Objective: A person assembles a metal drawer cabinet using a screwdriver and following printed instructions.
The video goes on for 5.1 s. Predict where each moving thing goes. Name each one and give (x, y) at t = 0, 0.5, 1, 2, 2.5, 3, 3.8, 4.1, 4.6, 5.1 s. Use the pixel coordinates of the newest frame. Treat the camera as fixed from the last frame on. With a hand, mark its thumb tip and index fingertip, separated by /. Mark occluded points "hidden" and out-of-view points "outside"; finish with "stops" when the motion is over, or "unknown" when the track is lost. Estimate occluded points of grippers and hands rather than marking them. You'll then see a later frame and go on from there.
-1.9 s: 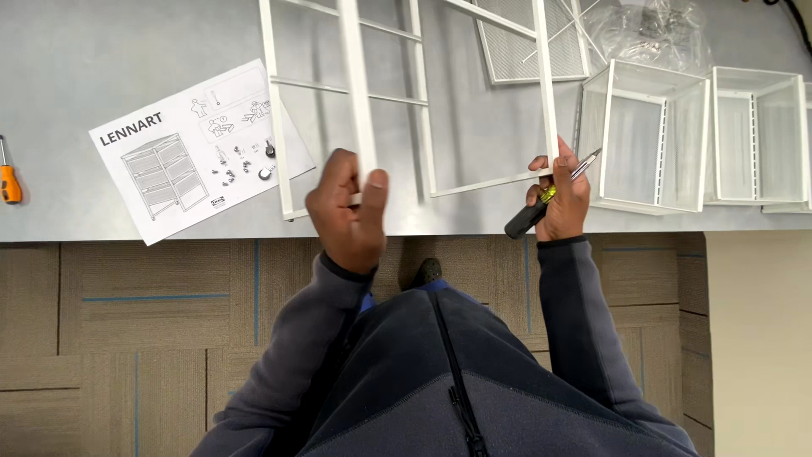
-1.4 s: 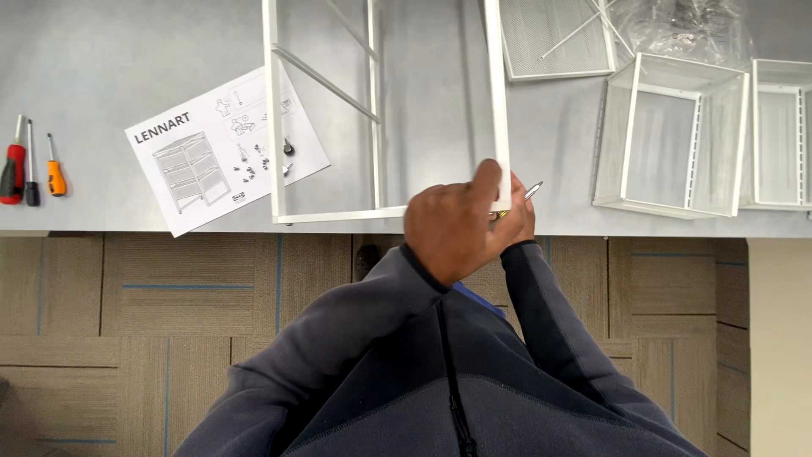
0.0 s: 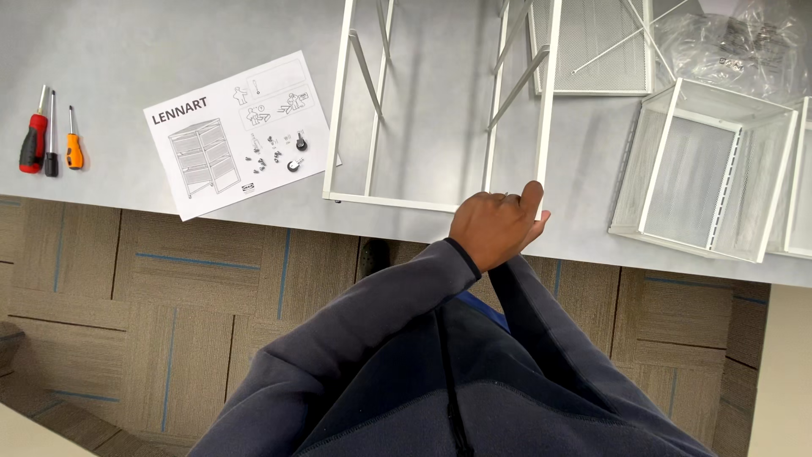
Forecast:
black and yellow screwdriver: hidden (484, 273) (499, 263) (520, 274) (516, 272) (518, 276) (513, 271) stops
left hand: (544, 211)/(528, 202) (546, 224)/(527, 205) (484, 236)/(485, 239) (515, 252)/(514, 235) (525, 266)/(527, 233) (534, 275)/(535, 239) (517, 255)/(518, 227) (521, 253)/(516, 224) (520, 249)/(514, 220) (506, 215)/(515, 191)
right hand: (468, 218)/(457, 216) (470, 239)/(460, 241) (500, 264)/(486, 268) (519, 277)/(499, 276) (515, 280)/(493, 268) (519, 282)/(499, 263) (513, 279)/(494, 256) (511, 275)/(492, 254) (514, 271)/(484, 264) (524, 258)/(505, 280)

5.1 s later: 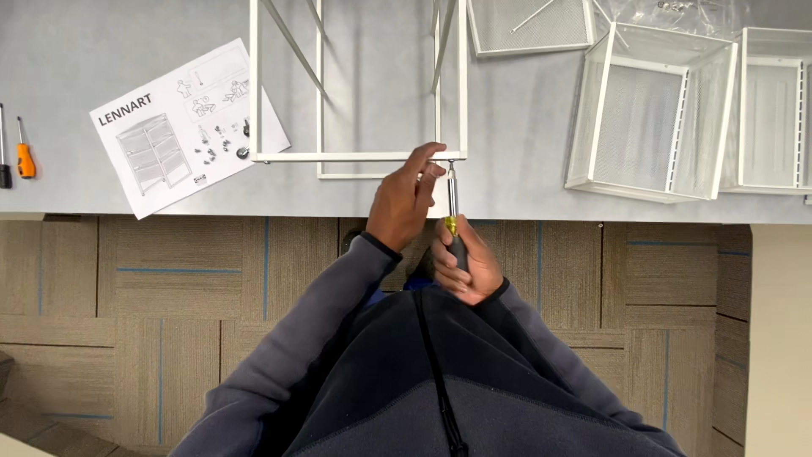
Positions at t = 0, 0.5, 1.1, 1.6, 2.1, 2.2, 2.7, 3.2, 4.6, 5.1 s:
white metal cabinet frame: (367, 57) (363, 59) (354, 65) (346, 64) (344, 59) (344, 59) (344, 59) (337, 65) (322, 77) (319, 75)
black and yellow screwdriver: (453, 226) (446, 224) (441, 219) (425, 220) (418, 217) (418, 216) (417, 218) (416, 216) (394, 219) (395, 220)
left hand: (433, 169)/(441, 145) (428, 162)/(437, 141) (404, 159)/(408, 134) (386, 147)/(396, 144) (401, 216)/(376, 201) (410, 235)/(391, 228) (424, 238)/(403, 229) (412, 228)/(414, 231) (389, 220)/(410, 234) (390, 221)/(412, 232)
right hand: (463, 215)/(446, 239) (450, 226)/(426, 231) (433, 212)/(417, 217) (413, 211)/(407, 224) (412, 208)/(405, 222) (410, 206)/(401, 221) (471, 102)/(463, 93) (448, 91)/(436, 105) (428, 96)/(416, 109) (425, 97)/(412, 110)

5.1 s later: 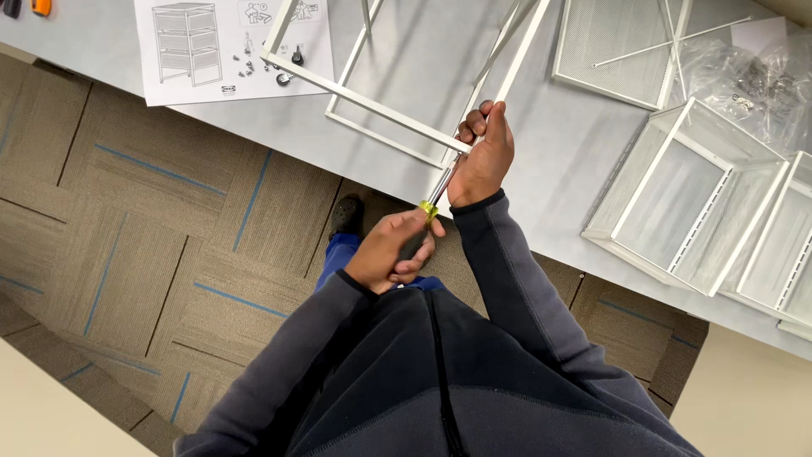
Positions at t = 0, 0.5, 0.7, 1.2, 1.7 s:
white metal cabinet frame: (416, 38) (413, 40) (411, 38) (404, 35) (400, 25)
black and yellow screwdriver: (428, 212) (426, 222) (406, 205) (402, 205) (408, 216)
left hand: (423, 211)/(439, 229) (449, 234)/(444, 235) (406, 219)/(396, 192) (403, 211)/(391, 202) (402, 197)/(422, 227)
right hand: (503, 101)/(484, 109) (496, 108)/(478, 115) (494, 107)/(475, 114) (492, 107)/(473, 112) (484, 108)/(466, 114)

